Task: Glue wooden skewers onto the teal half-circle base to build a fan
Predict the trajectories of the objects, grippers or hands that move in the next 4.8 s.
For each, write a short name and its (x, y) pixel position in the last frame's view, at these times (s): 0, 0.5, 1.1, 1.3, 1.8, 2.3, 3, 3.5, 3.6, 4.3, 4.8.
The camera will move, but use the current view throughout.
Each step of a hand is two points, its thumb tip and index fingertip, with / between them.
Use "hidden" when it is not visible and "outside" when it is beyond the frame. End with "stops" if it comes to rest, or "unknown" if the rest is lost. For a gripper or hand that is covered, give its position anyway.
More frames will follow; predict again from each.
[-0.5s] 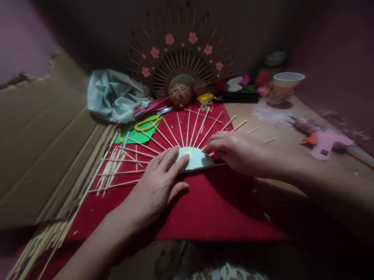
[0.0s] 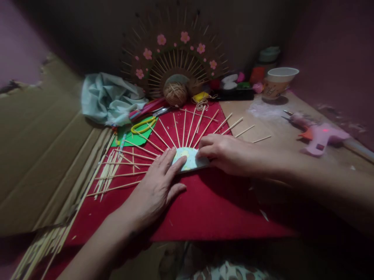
left hand: (184, 183)/(187, 159) (187, 191)/(187, 160) (176, 185)/(179, 151) (148, 169)/(156, 149) (144, 176)/(155, 172) (149, 190)/(157, 174) (139, 186)/(145, 172) (136, 190)/(136, 172) (134, 190)/(132, 171) (133, 183)/(130, 165) (163, 141)/(168, 130)
right hand: (208, 159)/(202, 165) (205, 168)/(202, 173) (209, 167)/(196, 172) unknown

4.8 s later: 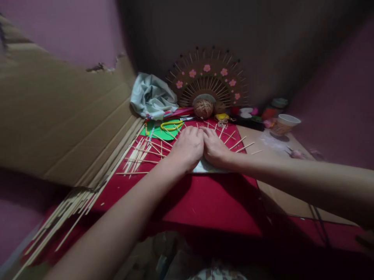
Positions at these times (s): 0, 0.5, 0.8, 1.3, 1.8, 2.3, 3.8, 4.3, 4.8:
teal half-circle fan with wooden skewers: (203, 165) (203, 165) (203, 165) (203, 165) (203, 165) (203, 165) (203, 165) (203, 165) (195, 164)
left hand: (198, 141)/(200, 134) (202, 144)/(202, 132) (201, 145)/(202, 133) (201, 137)/(199, 129) (199, 137)/(197, 131) (199, 137)/(198, 132) (198, 143)/(198, 133) (187, 124)/(187, 121) (181, 112)/(185, 107)
right hand: (201, 141)/(194, 132) (202, 145)/(198, 136) (202, 146)/(198, 135) (202, 138)/(200, 130) (202, 138)/(199, 133) (202, 137)/(200, 135) (200, 140)/(198, 135) (206, 153)/(202, 147) (208, 167)/(195, 153)

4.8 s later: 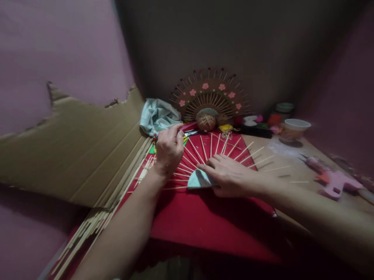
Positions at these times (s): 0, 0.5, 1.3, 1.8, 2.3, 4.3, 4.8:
teal half-circle fan with wooden skewers: (202, 178) (257, 111) (294, 74) (262, 96) (242, 113) (239, 124) (237, 129)
left hand: (182, 132)/(186, 126) (116, 103)/(129, 101) (256, 130)/(240, 91) (243, 114)/(237, 120) (222, 111)/(218, 120) unknown
right hand: (214, 182)/(200, 167) (262, 127)/(250, 90) (290, 91)/(290, 85) (258, 98)/(264, 93) (265, 106)/(252, 116) (268, 123)/(251, 119) (260, 124)/(253, 123)

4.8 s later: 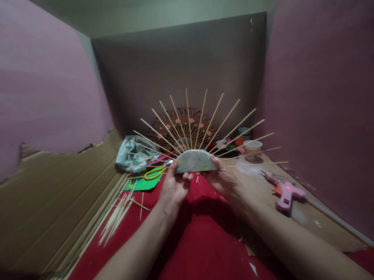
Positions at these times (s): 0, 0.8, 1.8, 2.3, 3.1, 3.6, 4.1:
teal half-circle fan with wooden skewers: (195, 161) (195, 160) (201, 163) (213, 151) (181, 161) (191, 162) (190, 162)
left hand: (176, 160)/(182, 161) (189, 163)/(191, 165) (186, 160)/(190, 161) (203, 177)/(191, 158) (182, 161)/(181, 156) (174, 159)/(177, 158) (171, 160)/(174, 155)
right hand: (210, 156)/(206, 154) (205, 159)/(198, 169) (201, 164)/(197, 168) (207, 154)/(205, 152) (202, 158)/(198, 153) (204, 161)/(198, 158) (200, 165)/(196, 164)

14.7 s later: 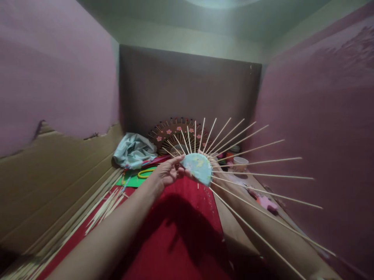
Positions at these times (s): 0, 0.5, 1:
teal half-circle fan with wooden skewers: (198, 167) (191, 155) (197, 165)

